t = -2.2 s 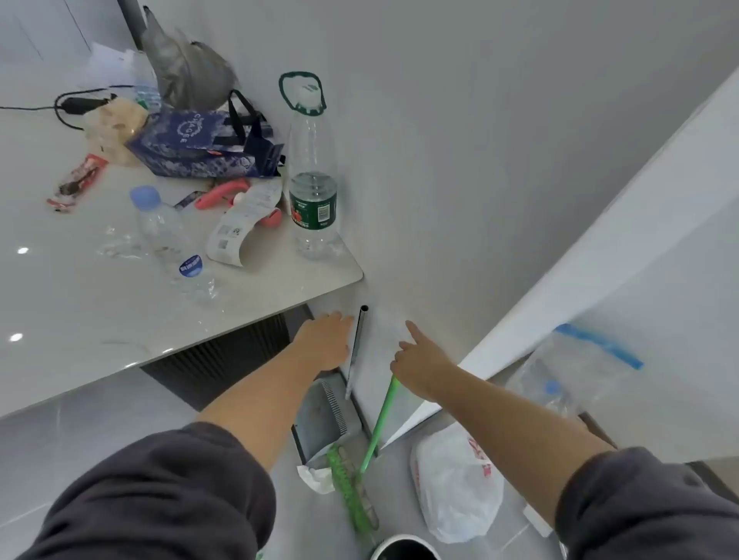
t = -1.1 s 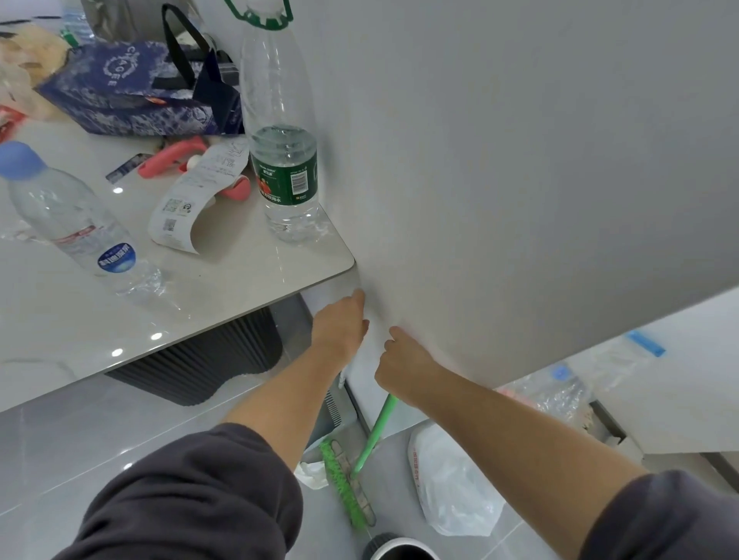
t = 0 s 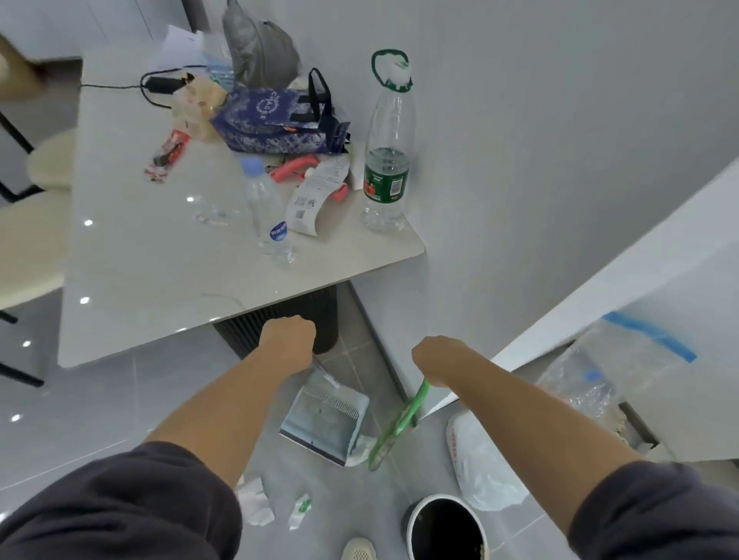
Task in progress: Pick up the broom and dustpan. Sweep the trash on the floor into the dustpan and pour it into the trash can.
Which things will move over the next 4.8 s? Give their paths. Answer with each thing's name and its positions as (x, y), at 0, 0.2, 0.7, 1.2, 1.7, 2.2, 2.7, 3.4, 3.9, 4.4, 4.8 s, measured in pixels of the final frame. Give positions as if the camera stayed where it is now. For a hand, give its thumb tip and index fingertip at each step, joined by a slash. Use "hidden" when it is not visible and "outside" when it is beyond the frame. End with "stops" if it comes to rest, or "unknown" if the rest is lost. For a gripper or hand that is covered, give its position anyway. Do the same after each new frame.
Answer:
green broom: (402, 423) (369, 475) outside outside outside outside outside outside outside outside outside
gray long-handled dustpan: (324, 417) (286, 470) outside outside outside outside outside outside outside outside outside
bunch of torn white paper scraps: hidden (200, 539) (200, 539) (200, 539) (200, 539) (200, 539) (200, 539) outside outside outside outside
small crumpled white tissue: (361, 450) (342, 492) (306, 541) (306, 541) (306, 541) (306, 541) outside hidden hidden hidden hidden
left hand: (297, 347)/(296, 353) (237, 396)/(234, 413) outside outside outside outside outside outside outside outside outside
right hand: (441, 362)/(435, 368) (443, 414)/(432, 423) outside outside outside outside outside outside outside outside outside

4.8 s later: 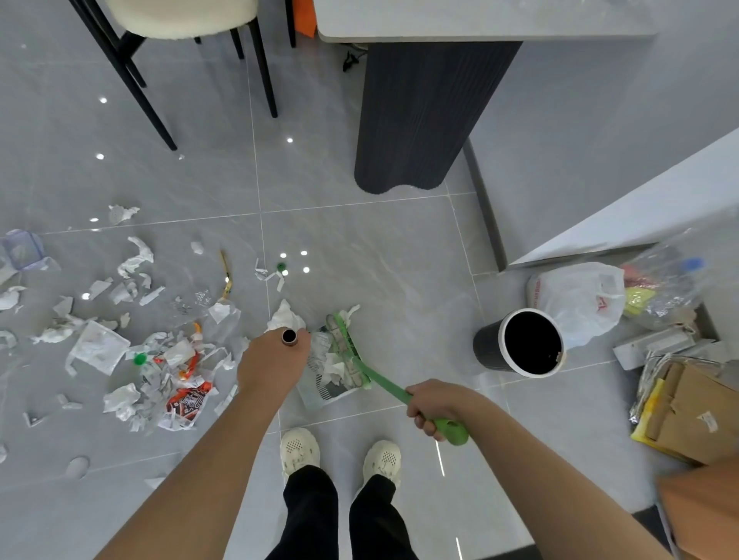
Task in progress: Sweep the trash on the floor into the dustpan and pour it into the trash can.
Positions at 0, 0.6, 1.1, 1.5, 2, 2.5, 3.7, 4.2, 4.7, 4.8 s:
green broom: (379, 379) (398, 341) (408, 357) (443, 376) (363, 386) (420, 375) outside outside outside outside
gray long-handled dustpan: (329, 366) (284, 360) (286, 361) (325, 365) (324, 365) (353, 363) outside outside outside outside
bunch of torn white paper scraps: (327, 360) (285, 354) (286, 355) (325, 362) (325, 363) (351, 357) outside outside stops
left hand: (294, 331)/(292, 360) (249, 325)/(248, 350) (253, 320)/(250, 345) (298, 331)/(298, 356) (279, 349)/(281, 369) (298, 316)/(294, 333) outside/(731, 453) (730, 475)/(734, 489) (674, 468)/(676, 474) (688, 474)/(687, 476)
right hand: (416, 412)/(405, 413) (420, 380)/(421, 381) (456, 390)/(449, 380) (464, 414)/(459, 414) (381, 415)/(377, 415) (462, 422)/(457, 420) outside outside outside outside

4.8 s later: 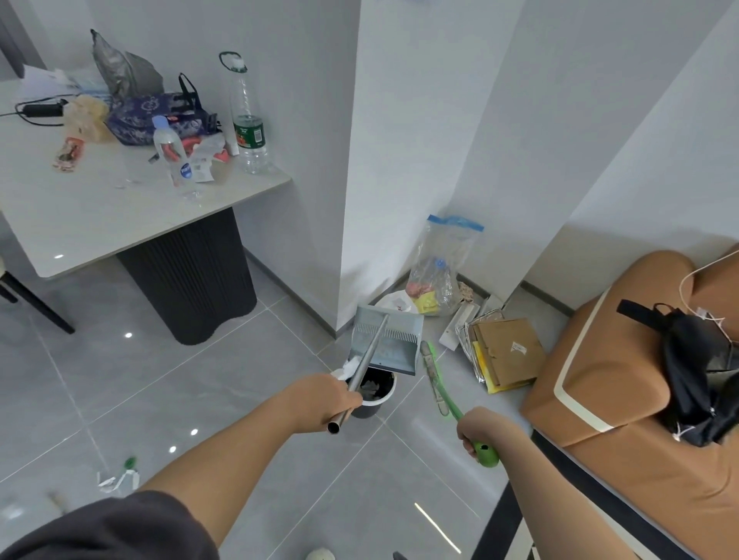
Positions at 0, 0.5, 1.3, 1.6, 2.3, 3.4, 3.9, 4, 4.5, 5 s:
green broom: (446, 396) (448, 390) (191, 457) outside (45, 519) outside outside outside outside outside
gray long-handled dustpan: (386, 339) (371, 327) (55, 552) outside outside outside outside outside outside outside
left hand: (334, 404)/(340, 405) (327, 364)/(332, 370) outside outside outside outside outside outside outside outside
right hand: (469, 433)/(469, 443) (469, 423)/(468, 430) (239, 474)/(233, 489) outside (91, 525)/(95, 530) outside outside unknown

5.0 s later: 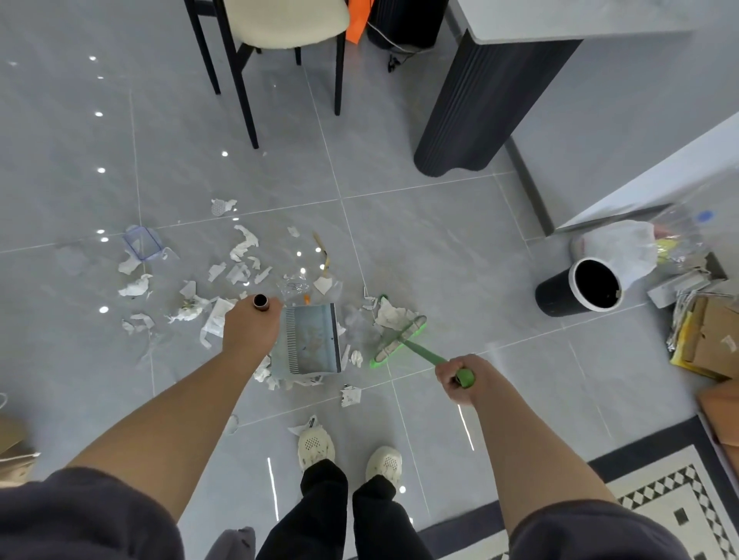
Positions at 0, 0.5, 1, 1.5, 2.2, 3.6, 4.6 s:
green broom: (418, 350) (453, 323) (376, 338) (355, 336) (363, 303) (390, 287) (668, 299)
gray long-handled dustpan: (308, 339) (307, 343) (314, 337) (306, 340) (257, 344) (307, 306) (609, 297)
white and red plastic wrapper: (321, 362) (321, 362) (321, 362) (321, 362) (321, 362) (348, 287) (564, 332)
large crumpled white tissue: (393, 315) (393, 315) (349, 328) (300, 342) (265, 344) (310, 285) (471, 264)
left hand: (274, 300)/(277, 321) (278, 305)/(284, 325) (278, 309)/(289, 323) (253, 317)/(260, 327) (202, 310)/(214, 324) (232, 208)/(245, 230) (589, 167)/(563, 189)
right hand: (450, 373)/(441, 367) (459, 349)/(459, 347) (389, 374)/(391, 367) (397, 357)/(387, 353) (386, 332)/(382, 338) (451, 315)/(445, 311) outside/(701, 331)

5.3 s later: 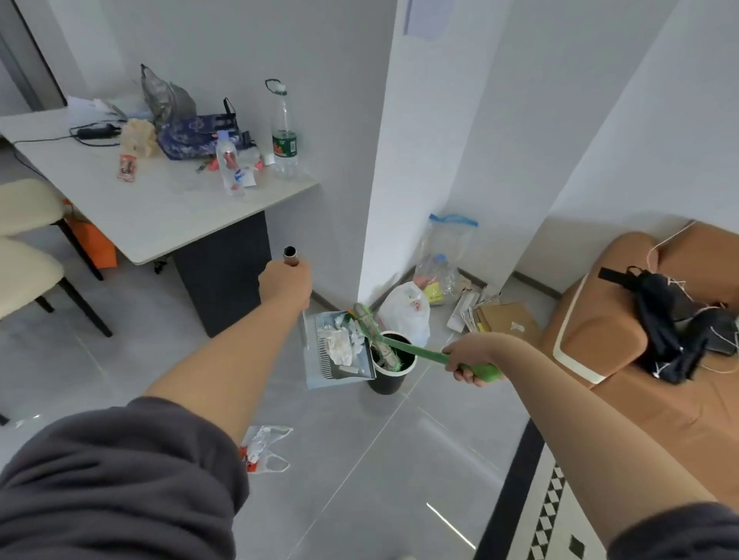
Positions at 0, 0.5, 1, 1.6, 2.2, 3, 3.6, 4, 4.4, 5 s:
green broom: (410, 349) (464, 327) (488, 322) (504, 324) (504, 329) (503, 324) (405, 340) (380, 380) (398, 397) (393, 373)
gray long-handled dustpan: (337, 348) (413, 318) (446, 296) (449, 286) (454, 276) (417, 284) (314, 398) (297, 448) (323, 410) (334, 411)
large crumpled white tissue: (339, 344) (417, 314) (448, 312) (464, 304) hidden hidden hidden hidden hidden hidden
left hand: (295, 262)/(304, 278) (394, 267)/(400, 283) (436, 284)/(437, 293) (447, 310)/(454, 313) (442, 312)/(448, 315) (412, 317)/(415, 323) (285, 367)/(292, 374) (250, 388)/(256, 402) (295, 378)/(301, 390) (293, 392)/(303, 407)
right hand: (456, 370)/(442, 363) (507, 336)/(495, 335) (528, 326)/(515, 329) (541, 328)/(528, 330) (542, 330)/(527, 331) (525, 329)/(528, 327) (432, 352)/(433, 347) (415, 391)/(411, 390) (424, 401)/(423, 402) (415, 383)/(415, 382)

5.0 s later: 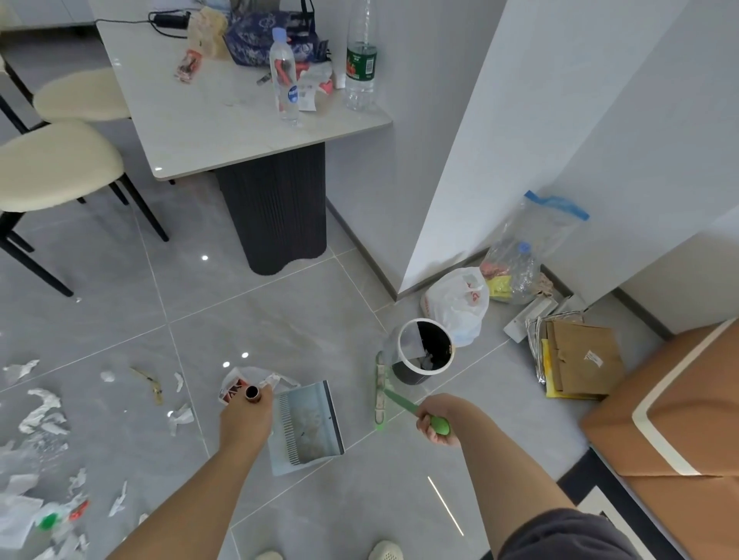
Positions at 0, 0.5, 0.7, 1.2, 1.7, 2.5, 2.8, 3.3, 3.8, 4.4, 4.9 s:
green broom: (398, 400) (412, 384) (406, 394) (394, 404) (270, 424) (227, 373) (233, 388) (261, 413) (184, 450) (191, 379) (127, 366)
gray long-handled dustpan: (305, 427) (300, 438) (311, 430) (301, 423) (191, 474) (111, 448) (115, 450) (132, 457) (134, 466) (115, 433) outside
white and red plastic wrapper: (239, 387) (239, 387) (239, 387) (239, 387) (239, 387) (194, 396) (203, 423) (207, 425) (154, 462) (136, 425) (6, 451)
left hand: (263, 387)/(268, 411) (274, 383)/(277, 404) (281, 381)/(282, 402) (259, 398)/(265, 419) (133, 440)/(143, 467) (54, 439)/(64, 450) (61, 432)/(66, 443) (86, 438)/(87, 451) (80, 449)/(78, 467) (34, 438)/(40, 449) outside
right hand: (422, 423)/(422, 422) (431, 419)/(428, 417) (433, 438)/(422, 426) (404, 440)/(403, 436) (312, 444)/(308, 442) (262, 387)/(261, 383) (280, 393)/(275, 389) (272, 446)/(272, 448) (222, 448)/(228, 451) (245, 372)/(250, 375) (165, 380)/(172, 385)

